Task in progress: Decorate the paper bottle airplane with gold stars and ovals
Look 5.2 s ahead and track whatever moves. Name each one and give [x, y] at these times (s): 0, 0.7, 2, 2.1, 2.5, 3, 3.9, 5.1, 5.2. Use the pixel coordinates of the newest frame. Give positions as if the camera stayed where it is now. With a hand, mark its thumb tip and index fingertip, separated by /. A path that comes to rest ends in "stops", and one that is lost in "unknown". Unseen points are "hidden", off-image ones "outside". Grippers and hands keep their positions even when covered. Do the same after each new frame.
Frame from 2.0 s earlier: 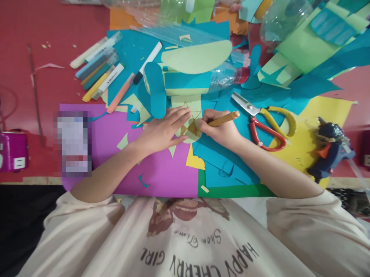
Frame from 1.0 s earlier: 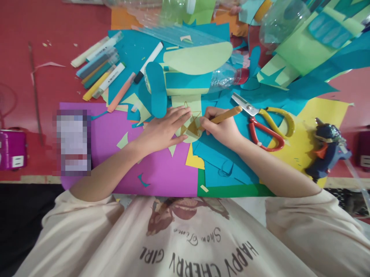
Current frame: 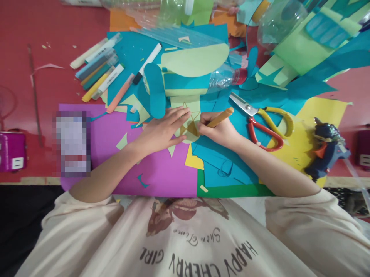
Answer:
gold marker: [219, 119] [220, 118] [211, 116] [211, 116] [208, 118] [208, 121] [208, 118] stops
left hand: [186, 135]/[191, 115] [186, 135]/[190, 115] [180, 131]/[182, 105] [181, 131]/[182, 102] [177, 128]/[179, 93] stops
right hand: [197, 128]/[208, 131] [199, 126]/[208, 129] [197, 117]/[197, 115] [196, 117]/[197, 115] [192, 119]/[195, 118] [192, 122]/[195, 122] [193, 117]/[196, 119] stops

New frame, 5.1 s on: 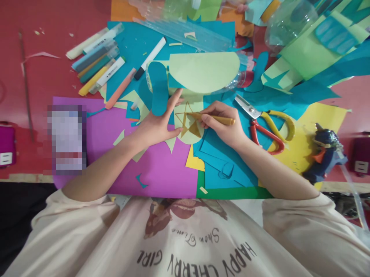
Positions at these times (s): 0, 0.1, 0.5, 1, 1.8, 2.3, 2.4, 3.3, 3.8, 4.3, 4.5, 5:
right hand: [199, 116]/[202, 118] [198, 116]/[201, 117] [196, 119]/[201, 123] [199, 118]/[203, 124] [197, 118]/[199, 117] [198, 122]/[199, 125] [197, 124]/[199, 126] [194, 123]/[196, 128] [200, 113]/[200, 119] [197, 115]/[199, 121] [196, 117]/[199, 124] [198, 116]/[200, 123]

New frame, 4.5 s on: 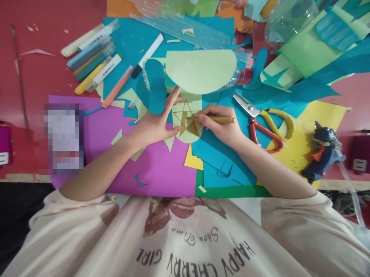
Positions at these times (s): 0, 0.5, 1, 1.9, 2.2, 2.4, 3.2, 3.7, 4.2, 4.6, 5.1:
paper bottle airplane with red cap: [197, 80] [197, 80] [197, 79] [196, 80] [196, 79] [197, 79] [197, 79] [196, 80] [195, 80] [195, 79] [197, 73]
left hand: [179, 128]/[181, 89] [181, 128]/[182, 89] [180, 128]/[182, 88] [179, 128]/[181, 88] [181, 128]/[182, 88] [181, 128]/[184, 89] [180, 128]/[182, 88] [178, 128]/[180, 91] [177, 129]/[180, 91] [178, 128]/[180, 90] [182, 103]/[202, 86]
right hand: [194, 116]/[198, 122] [196, 115]/[198, 122] [193, 117]/[197, 123] [193, 120]/[195, 127] [195, 118]/[198, 126] [195, 118]/[199, 126] [197, 120]/[198, 127] [204, 108]/[202, 113] [197, 115]/[198, 115] [198, 116]/[200, 121] [214, 107]/[199, 114]

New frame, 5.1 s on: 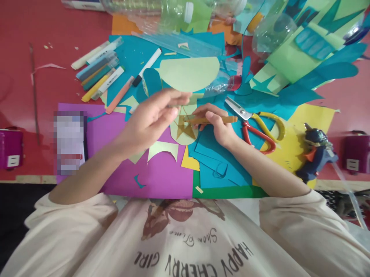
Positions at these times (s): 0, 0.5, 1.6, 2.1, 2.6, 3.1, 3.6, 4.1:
gold marker: [212, 120] [211, 120] [218, 115] [217, 118] [211, 122] stops
left hand: [177, 109]/[195, 93] [175, 97]/[182, 64] [185, 93]/[190, 54] [180, 138]/[182, 138] [186, 152]/[191, 147] stops
right hand: [206, 111]/[195, 118] [205, 111]/[194, 119] [219, 100]/[199, 108] [201, 112]/[200, 115] [194, 121]/[194, 122] [194, 123]/[194, 125] [193, 126]/[196, 132] [192, 123]/[195, 128]

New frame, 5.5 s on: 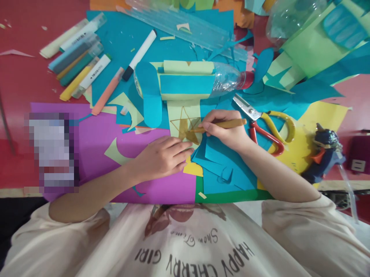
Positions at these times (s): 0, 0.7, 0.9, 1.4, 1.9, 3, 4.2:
right hand: [197, 123]/[201, 130] [197, 120]/[201, 128] [197, 124]/[201, 132] [200, 115]/[203, 122] [199, 121]/[203, 129] [201, 123]/[205, 130] [203, 117]/[206, 126]

